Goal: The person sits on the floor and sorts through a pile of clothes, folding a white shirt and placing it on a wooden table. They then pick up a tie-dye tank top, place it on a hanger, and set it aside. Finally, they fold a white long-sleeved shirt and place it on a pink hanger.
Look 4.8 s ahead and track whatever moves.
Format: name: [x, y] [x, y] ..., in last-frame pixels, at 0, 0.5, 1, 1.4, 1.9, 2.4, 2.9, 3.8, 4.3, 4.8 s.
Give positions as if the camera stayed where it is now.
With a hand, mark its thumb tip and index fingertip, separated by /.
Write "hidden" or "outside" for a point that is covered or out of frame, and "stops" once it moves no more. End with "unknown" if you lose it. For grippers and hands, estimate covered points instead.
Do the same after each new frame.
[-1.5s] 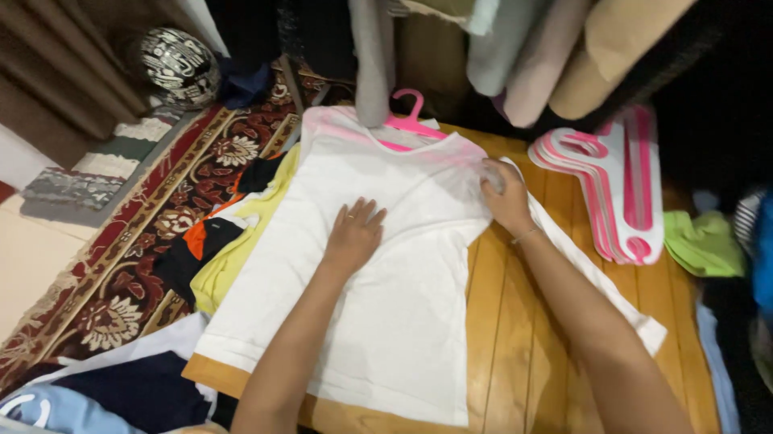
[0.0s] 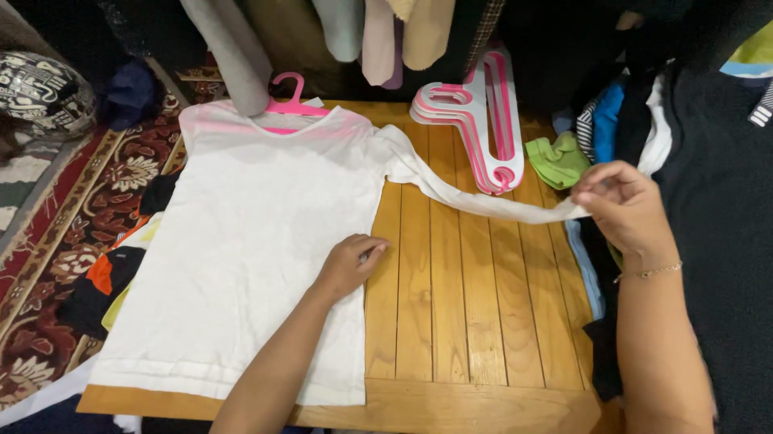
left hand: [382, 248]/[390, 245] [428, 272]/[445, 275] [377, 264]/[388, 257] [255, 216]/[256, 211] [335, 203]/[339, 190] [250, 145]/[235, 134] [156, 232]/[154, 224] [75, 222]/[69, 211] [73, 234]/[66, 220] [244, 206]/[248, 197]
right hand: [573, 201]/[582, 187] [444, 281]/[447, 269] [459, 253]/[455, 247] [455, 258]/[451, 254] [452, 266]/[449, 259] [455, 270]/[451, 264] [453, 270]/[449, 265] [454, 266]/[449, 263] [456, 264]/[451, 261] [457, 263]/[453, 259]

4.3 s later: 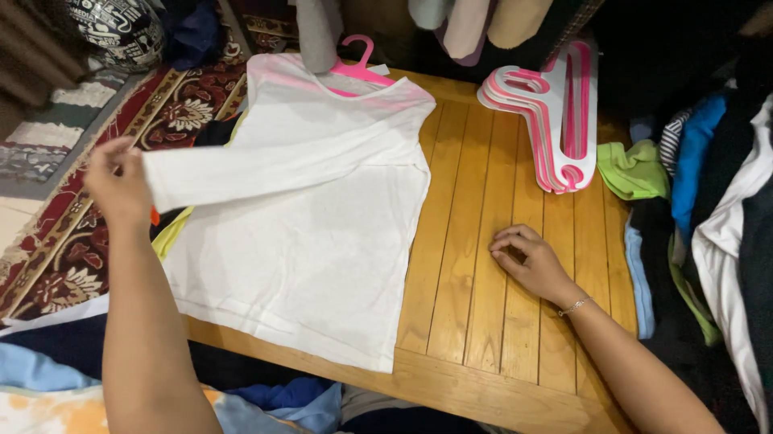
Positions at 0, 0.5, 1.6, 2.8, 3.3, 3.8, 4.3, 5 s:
white long-sleeved shirt: [314, 203] [314, 201] [312, 199] [316, 192] [315, 188] [314, 184] [314, 185] [312, 199]
left hand: [137, 159]/[132, 145] [293, 161]/[299, 152] [414, 181]/[415, 158] [418, 182]/[423, 160] [402, 167]/[409, 148] [393, 163]/[396, 158] [381, 159]/[385, 149] [225, 205]/[192, 199]
right hand: [496, 254]/[491, 251] [496, 253]/[493, 249] [425, 127]/[429, 126] [397, 113]/[404, 98] [402, 110]/[414, 96] [378, 126]/[377, 115] [371, 145]/[371, 117] [363, 136]/[366, 118]

